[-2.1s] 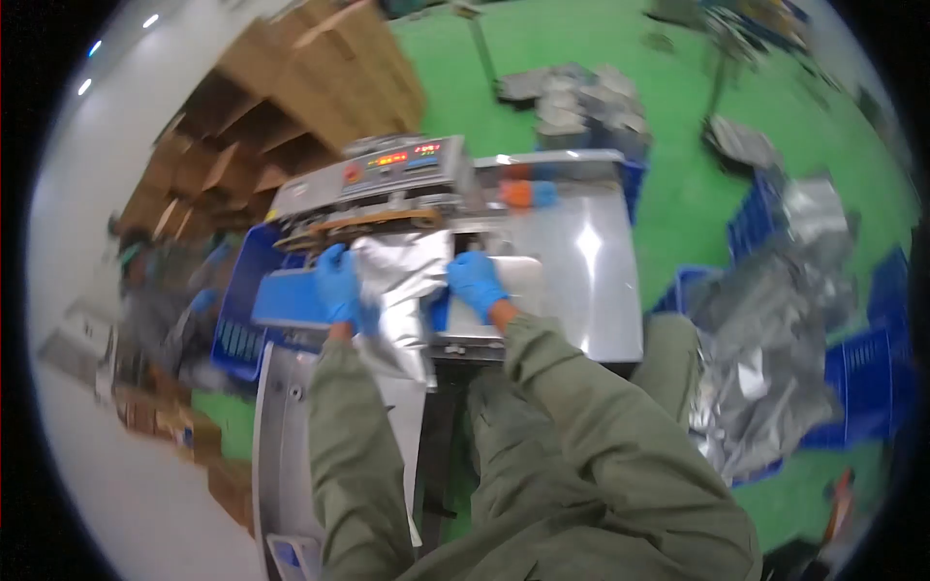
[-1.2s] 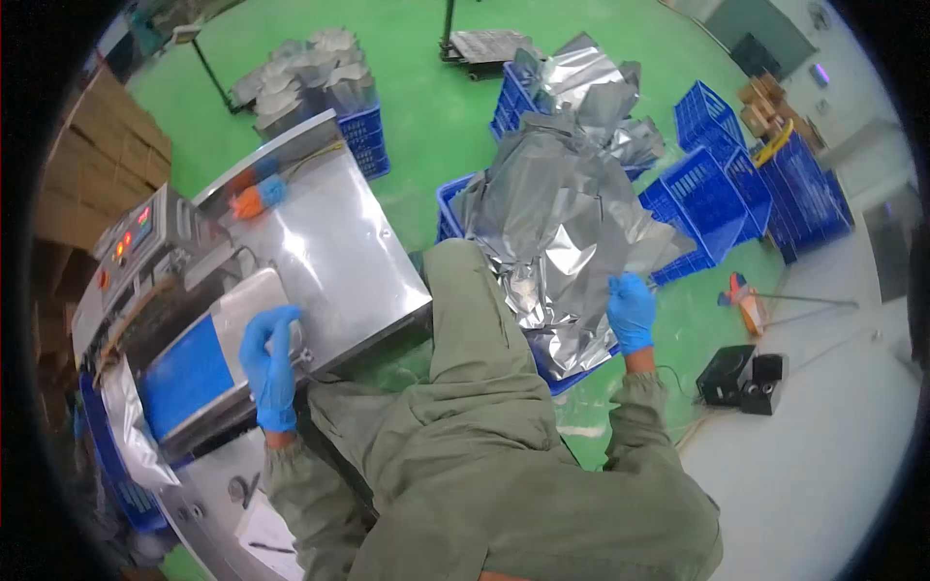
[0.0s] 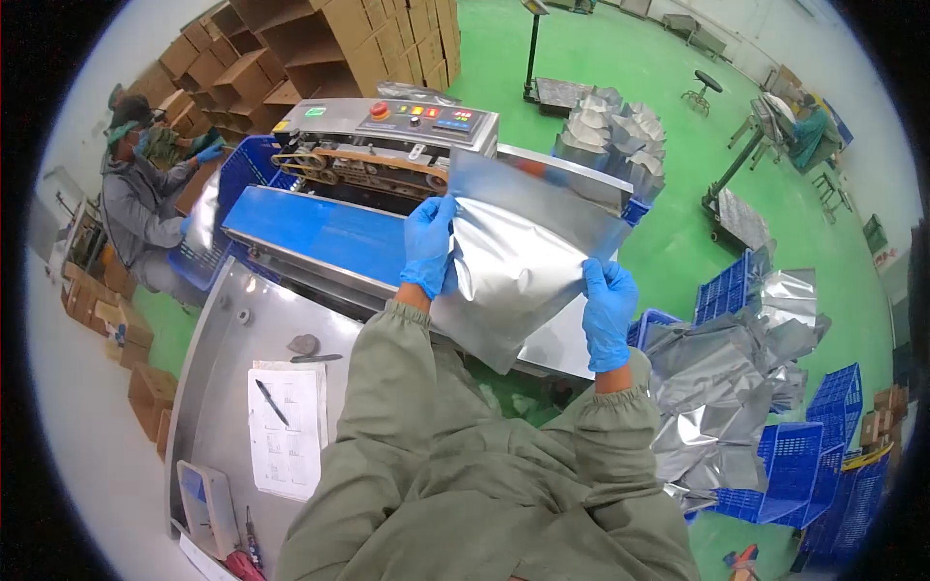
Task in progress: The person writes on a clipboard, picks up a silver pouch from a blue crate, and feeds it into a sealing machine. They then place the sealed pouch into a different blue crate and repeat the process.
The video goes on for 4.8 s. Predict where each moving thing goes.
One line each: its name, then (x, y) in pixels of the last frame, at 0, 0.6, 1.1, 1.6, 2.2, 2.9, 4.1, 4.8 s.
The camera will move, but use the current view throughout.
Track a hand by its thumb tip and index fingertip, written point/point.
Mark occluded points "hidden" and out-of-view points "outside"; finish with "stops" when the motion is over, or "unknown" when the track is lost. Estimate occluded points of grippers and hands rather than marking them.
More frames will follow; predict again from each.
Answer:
silver foil pouch: (520, 259) (466, 264) (411, 246) (386, 234) (386, 234) (386, 234) hidden hidden
silver foil pouch: hidden hidden hidden (730, 377) (725, 357) (516, 229) (422, 258) (265, 213)
left hand: (449, 199)/(458, 212) (420, 211)/(415, 222) (353, 217)/(355, 210) (434, 278)/(442, 280) (494, 314)/(501, 314) (435, 201)/(444, 210) (377, 205)/(376, 215) (465, 256)/(471, 256)
right hand: (588, 261)/(585, 278) (532, 239)/(530, 256) (471, 241)/(472, 245) (732, 377)/(731, 384) (713, 377)/(711, 383) (608, 236)/(607, 243) (478, 231)/(479, 235) (735, 452)/(744, 450)

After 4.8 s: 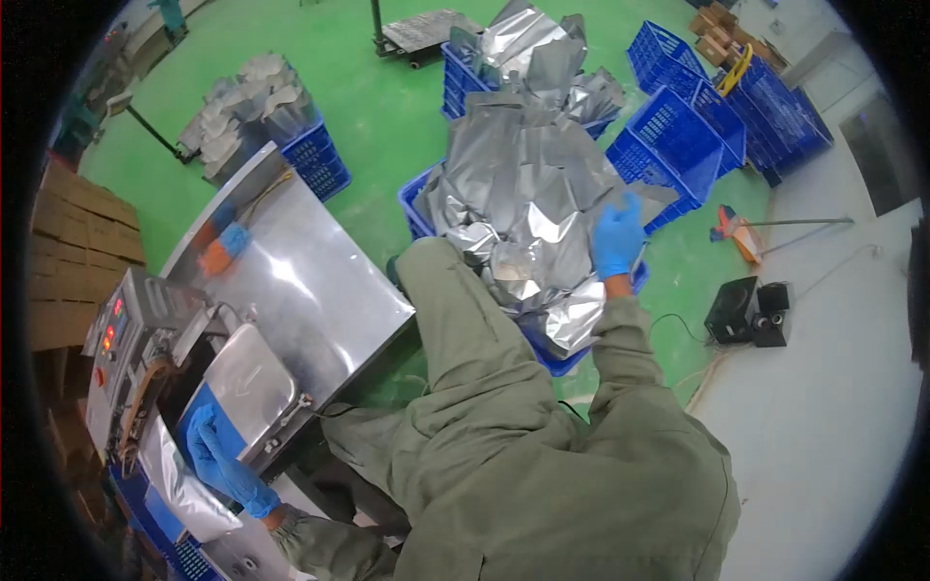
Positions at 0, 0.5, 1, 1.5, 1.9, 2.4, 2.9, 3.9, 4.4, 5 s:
silver foil pouch: (628, 215) (629, 220) (244, 488) (168, 440) (160, 449) (225, 409) (199, 447) (162, 528) stops
silver foil pouch: hidden hidden hidden hidden hidden hidden hidden (582, 167) (484, 170) (152, 553)
left hand: (202, 425)/(207, 412) (242, 396)/(247, 386) (237, 345)/(222, 308) (156, 442)/(162, 431) (141, 449)/(153, 440) (185, 392)/(198, 398) (156, 441)/(160, 441) (243, 427)/(250, 416) (261, 410)/(263, 397) (156, 461)/(158, 443)
right hand: (603, 209)/(610, 196) (640, 207)/(642, 204) (329, 333)/(283, 338) (187, 423)/(144, 386) (197, 365)/(202, 363) (250, 317)/(257, 323) (216, 377)/(223, 376) (605, 189)/(607, 187) (586, 112)/(584, 107) (186, 360)/(183, 349)

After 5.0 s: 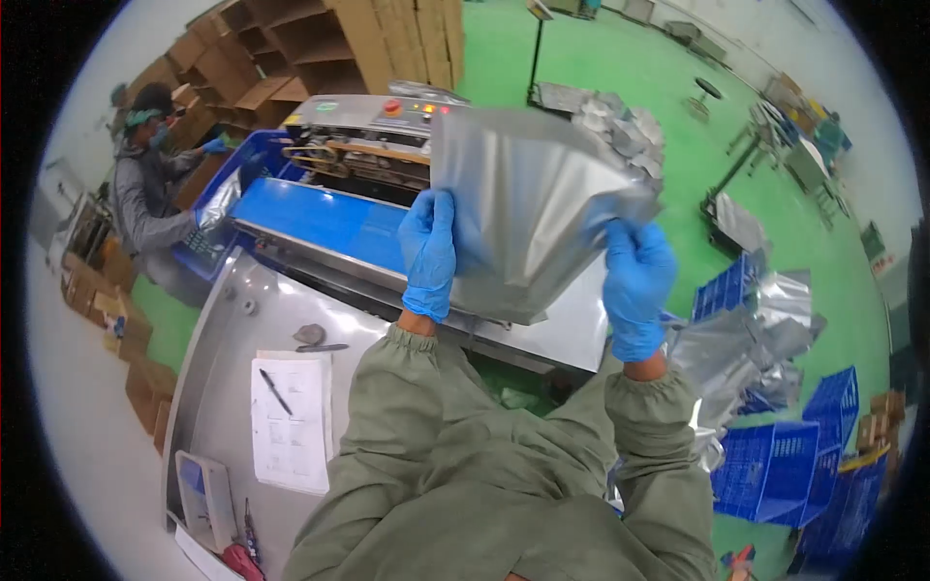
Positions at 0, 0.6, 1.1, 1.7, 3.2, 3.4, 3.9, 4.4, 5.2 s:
silver foil pouch: (530, 215) (504, 223) (484, 252) (418, 239) (268, 189) stops
silver foil pouch: hidden hidden hidden hidden (704, 286) (601, 225) (495, 230) (506, 263) (406, 232)
left hand: (448, 196)/(457, 195) (442, 178)/(449, 190) (444, 207)/(441, 221) (394, 192)/(391, 188) (606, 274)/(611, 253) (527, 200)/(533, 196) (424, 191)/(440, 201) (456, 212)/(451, 227) (378, 200)/(375, 195)
right hand: (610, 229)/(610, 223) (575, 245)/(573, 249) (550, 249)/(546, 256) (447, 236)/(452, 237) (745, 319)/(746, 312) (671, 246)/(673, 235) (543, 250)/(545, 248) (569, 254)/(564, 261) (453, 227)/(453, 236)

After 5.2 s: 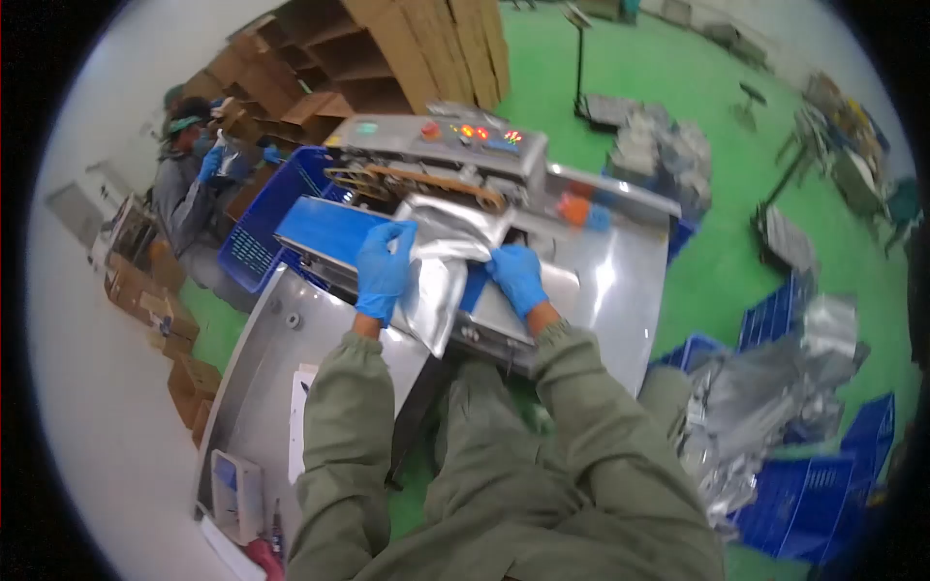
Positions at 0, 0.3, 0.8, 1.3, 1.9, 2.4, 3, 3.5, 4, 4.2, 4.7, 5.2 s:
silver foil pouch: hidden hidden (738, 392) (675, 299) (538, 248) (557, 301) (473, 281) (316, 230) stops
silver foil pouch: hidden hidden hidden hidden hidden hidden hidden (777, 387) (760, 376) (763, 347) (609, 255) (562, 284)
left hand: (411, 234)/(408, 228) (435, 340)/(445, 339) (484, 322)/(491, 322) (496, 297)/(502, 277) (456, 228)/(469, 243) (500, 242)/(495, 258) (420, 227)/(419, 232) (483, 289)/(489, 288) (536, 304)/(544, 304) (535, 309)/(542, 307) (547, 230)/(550, 217) (488, 234)/(491, 248)
right hand: (492, 257)/(491, 266) (647, 345)/(643, 347) (762, 419)/(762, 418) (743, 314)/(742, 313) (584, 271)/(585, 276) (611, 294)/(610, 311) (521, 268)/(521, 283) (687, 330)/(681, 335) (758, 372)/(759, 376) (758, 353)/(760, 357) (671, 261)/(673, 264) (621, 279)/(622, 291)

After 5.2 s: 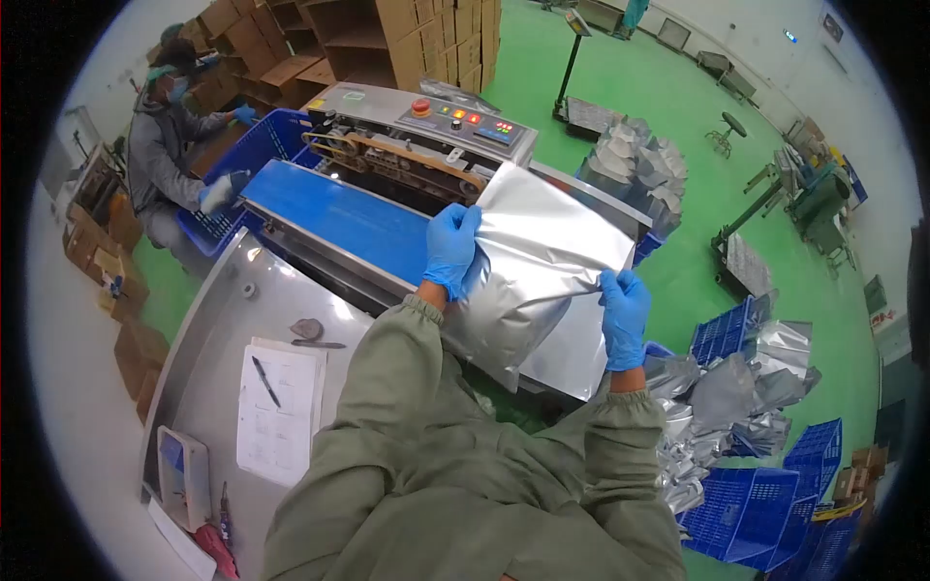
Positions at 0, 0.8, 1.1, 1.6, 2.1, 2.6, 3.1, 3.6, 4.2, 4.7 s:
silver foil pouch: (535, 272) (435, 270) (389, 252) (277, 192) (277, 192) (277, 192) (277, 192) (233, 186) (159, 194) (162, 246)
silver foil pouch: (724, 392) (724, 392) (724, 392) (724, 392) (716, 373) (633, 242) (532, 246) (559, 264) (573, 266) (539, 239)
left hand: (473, 208)/(473, 223) (405, 201)/(398, 218) (365, 193)/(356, 196) (411, 262)/(417, 260) (473, 278)/(477, 276) (526, 237)/(518, 202) (275, 163)/(245, 163) (237, 152)/(211, 150) (108, 204)/(111, 204) (89, 243)/(98, 242)
right hand: (604, 271)/(603, 284) (510, 238)/(509, 249) (462, 221)/(464, 233) (648, 345)/(647, 347) (730, 386)/(731, 388) (715, 267)/(711, 258) (599, 266)/(596, 261) (604, 260)/(620, 229) (617, 290)/(622, 264) (601, 251)/(599, 242)

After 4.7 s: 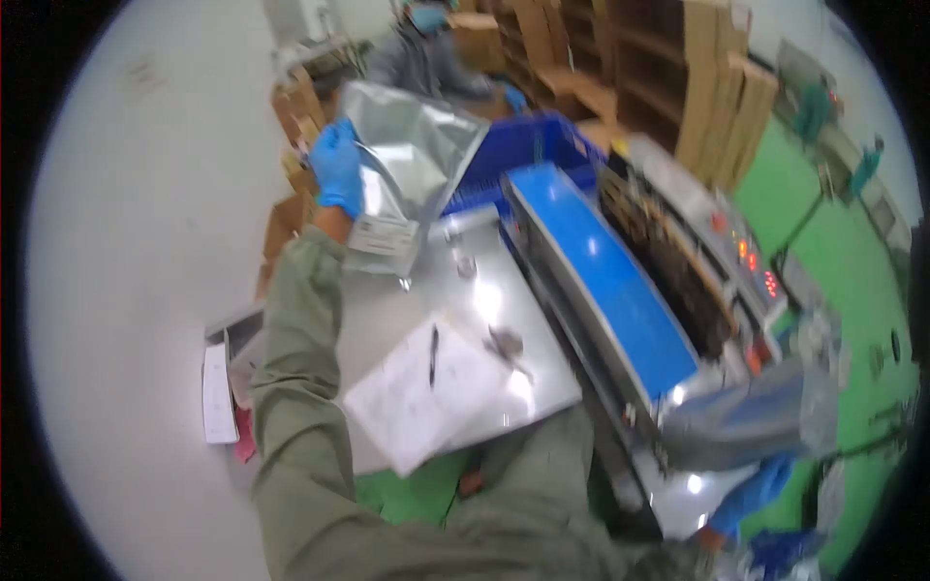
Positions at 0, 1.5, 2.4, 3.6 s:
silver foil pouch: (404, 174) (596, 408) (589, 386) (627, 329)
silver foil pouch: (748, 417) (738, 438) (711, 409) (739, 323)
left hand: (346, 125)/(357, 132) (706, 373)/(701, 384) (689, 351)/(678, 347) (704, 242)/(706, 254)
right hand: (782, 457)/(782, 447) (753, 483)/(746, 487) (744, 440)/(734, 449) (667, 479)/(699, 452)

